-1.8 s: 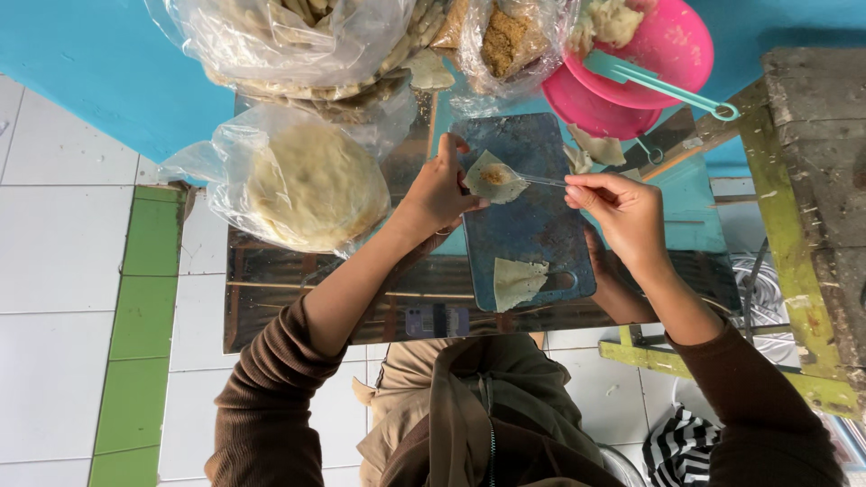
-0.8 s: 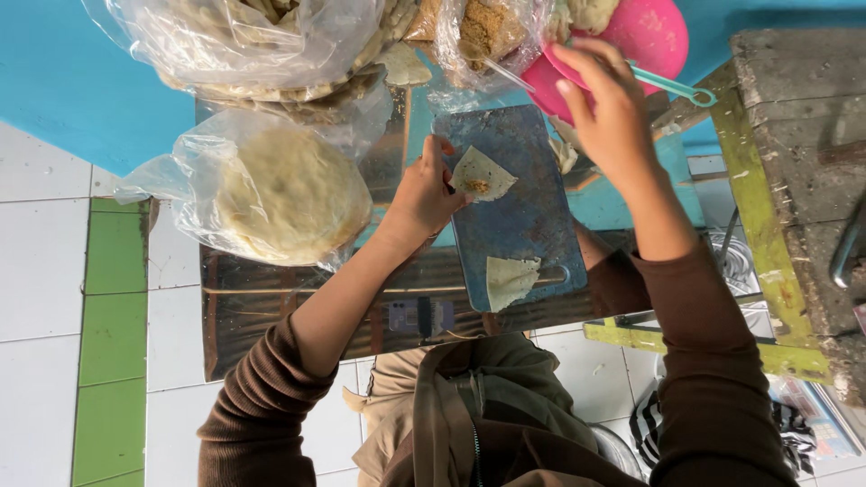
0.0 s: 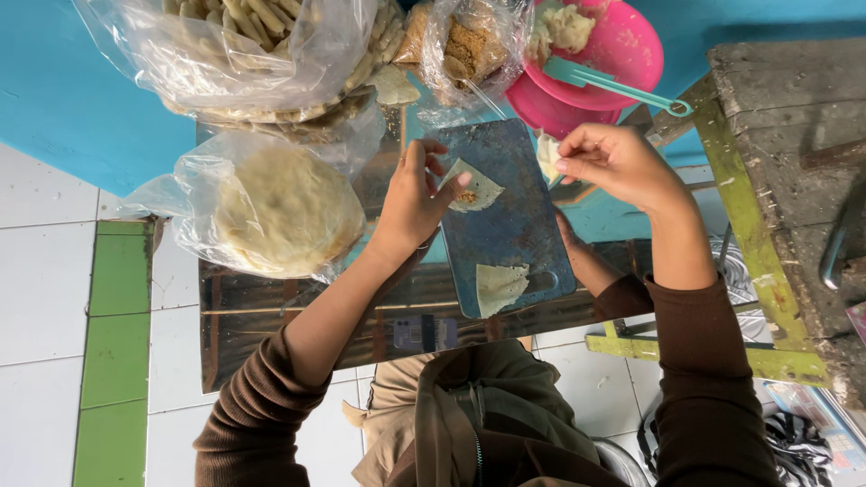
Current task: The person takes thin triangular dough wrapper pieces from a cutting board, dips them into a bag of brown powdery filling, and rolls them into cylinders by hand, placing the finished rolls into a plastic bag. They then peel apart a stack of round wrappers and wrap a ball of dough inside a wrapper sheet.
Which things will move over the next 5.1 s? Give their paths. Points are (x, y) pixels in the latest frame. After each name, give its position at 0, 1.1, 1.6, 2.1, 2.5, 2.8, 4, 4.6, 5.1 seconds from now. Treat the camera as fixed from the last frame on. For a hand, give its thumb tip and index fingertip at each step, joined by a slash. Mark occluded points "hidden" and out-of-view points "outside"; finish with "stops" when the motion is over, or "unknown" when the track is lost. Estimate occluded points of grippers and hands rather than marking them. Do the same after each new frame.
small torn wrapper scrap: (549, 157) (477, 176) (469, 197) (468, 200) (466, 198) (468, 196) hidden hidden hidden
left hand: (465, 183)/(439, 155) (461, 181)/(456, 160) (452, 197)/(446, 178) (440, 199)/(422, 183) (438, 190)/(425, 185) (447, 197)/(427, 174) (464, 199)/(452, 189) (459, 198)/(454, 187) (457, 185)/(446, 179)
right hand: (557, 167)/(556, 161) (495, 172)/(487, 159) (482, 193)/(478, 189) (498, 187)/(506, 179) (496, 192)/(504, 185) (490, 187)/(495, 182) (465, 193)/(476, 182) (473, 193)/(474, 184) (473, 189)/(473, 179)

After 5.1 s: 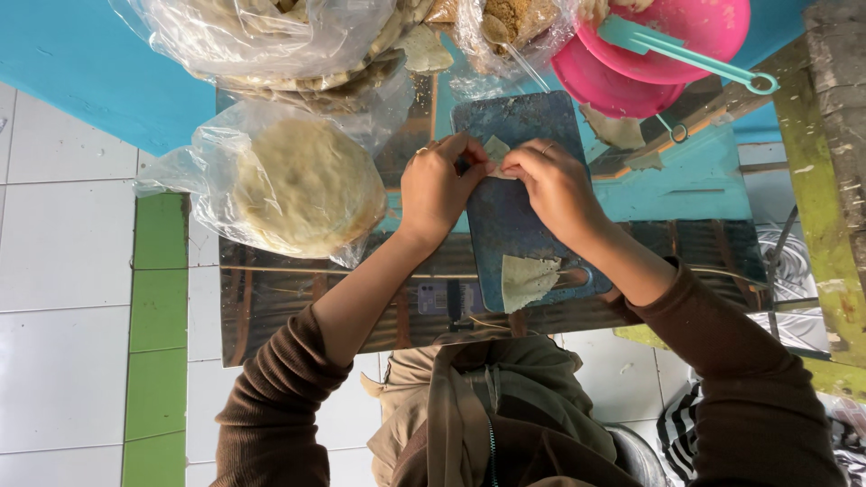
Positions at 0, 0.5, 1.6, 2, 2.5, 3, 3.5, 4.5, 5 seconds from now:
triangular dough wrapper: (497, 160) (494, 155) (492, 152) (497, 129) hidden hidden hidden hidden hidden
triangular dough wrapper: (525, 280) (525, 280) (525, 280) (525, 280) (525, 280) (522, 278) (522, 214) (516, 170) (509, 159)
torn wrapper scrap: (616, 130) (616, 130) (616, 130) (616, 130) (616, 130) (616, 130) (616, 130) (621, 117) (513, 173)
left hand: (491, 168)/(479, 161) (491, 158)/(478, 158) (477, 132)/(449, 114) (473, 137)/(458, 114) (528, 253)/(519, 223) (511, 199)/(516, 192) (502, 160)/(494, 147) (491, 177)/(483, 149) (481, 144)/(491, 135)
right hand: (507, 172)/(508, 162) (504, 165)/(511, 156) (527, 161)/(501, 141) (513, 126)/(505, 98) unknown

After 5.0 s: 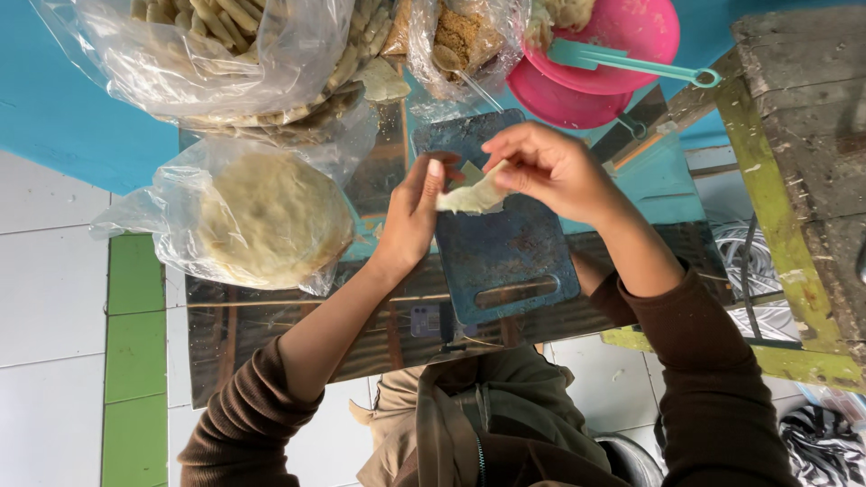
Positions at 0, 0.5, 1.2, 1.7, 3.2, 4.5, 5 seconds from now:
left hand: (441, 168)/(451, 159) (451, 201)/(440, 166) (453, 210)/(436, 183) stops
right hand: (503, 176)/(495, 149) (486, 207)/(477, 172) (565, 95)/(561, 75) (564, 51)/(533, 36) (545, 69)/(523, 75) (527, 161)/(480, 154) (518, 170)/(486, 167)

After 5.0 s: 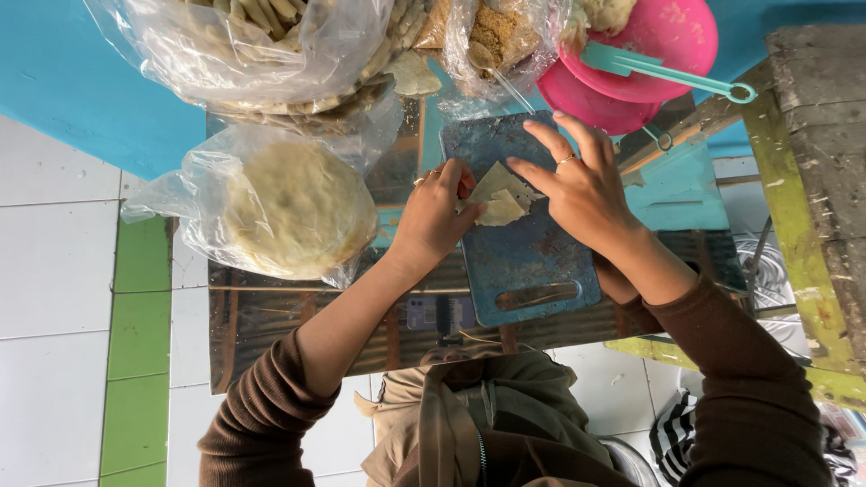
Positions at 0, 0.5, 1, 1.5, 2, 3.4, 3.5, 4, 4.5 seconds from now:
small clear plastic spoon: (501, 77) (501, 77) (501, 77) (501, 77) (499, 76) (526, 204) (527, 207) (531, 146) (502, 81)
left hand: (481, 210)/(465, 184) (482, 208)/(465, 186) (480, 208)/(463, 183) (481, 208)/(463, 181) (477, 202)/(467, 180) (472, 203)/(467, 173) (473, 203)/(467, 173) (468, 197)/(465, 168) (474, 184)/(471, 166)
right hand: (544, 174)/(512, 168) (542, 175)/(513, 169) (524, 187)/(487, 178) (549, 179)/(518, 185) (513, 91)/(525, 70) (567, 221)/(559, 209) (567, 224)/(562, 211) (584, 177)/(578, 166) (540, 134)/(541, 122)

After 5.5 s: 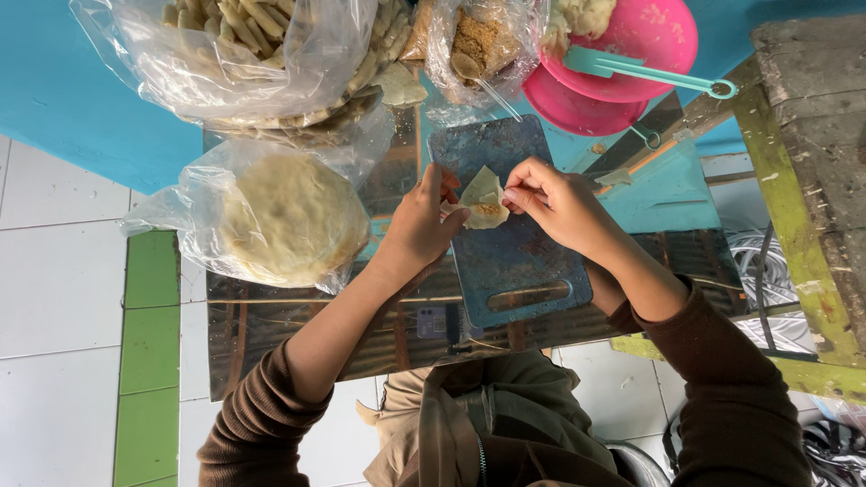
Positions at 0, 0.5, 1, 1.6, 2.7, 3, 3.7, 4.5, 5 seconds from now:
left hand: (465, 211)/(451, 184) (477, 225)/(460, 184) (467, 214)/(470, 203) (471, 227)/(480, 212) (474, 206)/(455, 177) (467, 210)/(474, 204) (472, 203)/(475, 195) (480, 207)/(471, 198) (479, 206)/(468, 200)
right hand: (510, 193)/(513, 188) (514, 206)/(509, 196) (508, 215)/(503, 204) (500, 230)/(494, 214) (497, 207)/(500, 197) (504, 213)/(497, 204) (495, 199)/(500, 185) (489, 200)/(492, 196) (489, 200)/(493, 195)

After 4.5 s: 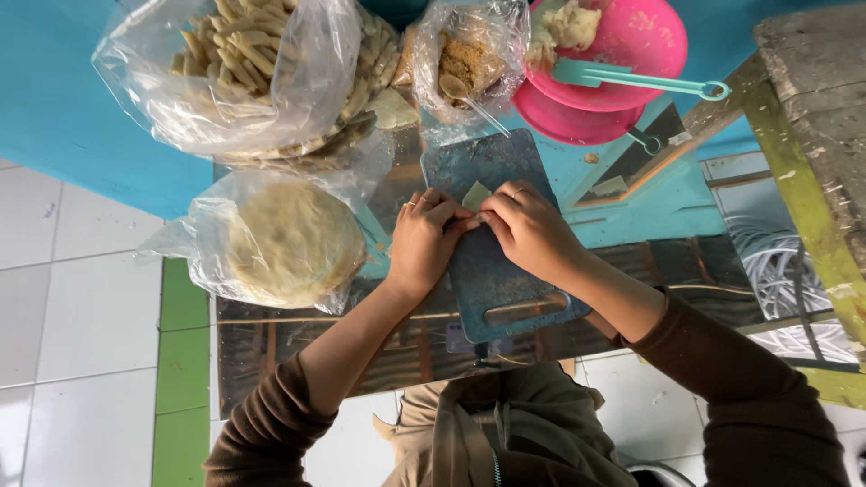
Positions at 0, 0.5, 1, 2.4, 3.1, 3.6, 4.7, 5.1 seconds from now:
triangular dough wrapper: (476, 204) (476, 206) (477, 202) (478, 213) (477, 209) (481, 190) (499, 177) hidden
left hand: (477, 222)/(467, 214) (476, 222)/(465, 216) (476, 216)/(465, 211) (471, 216)/(459, 208) (471, 202)/(448, 192) (455, 195)/(443, 176) (485, 215)/(464, 191) (470, 204)/(471, 179)
right hand: (485, 216)/(488, 211) (485, 215)/(488, 211) (486, 210)/(494, 203) (488, 218)/(491, 208) (492, 210)/(488, 198) (504, 195)/(485, 170) (510, 187)/(525, 161) unknown

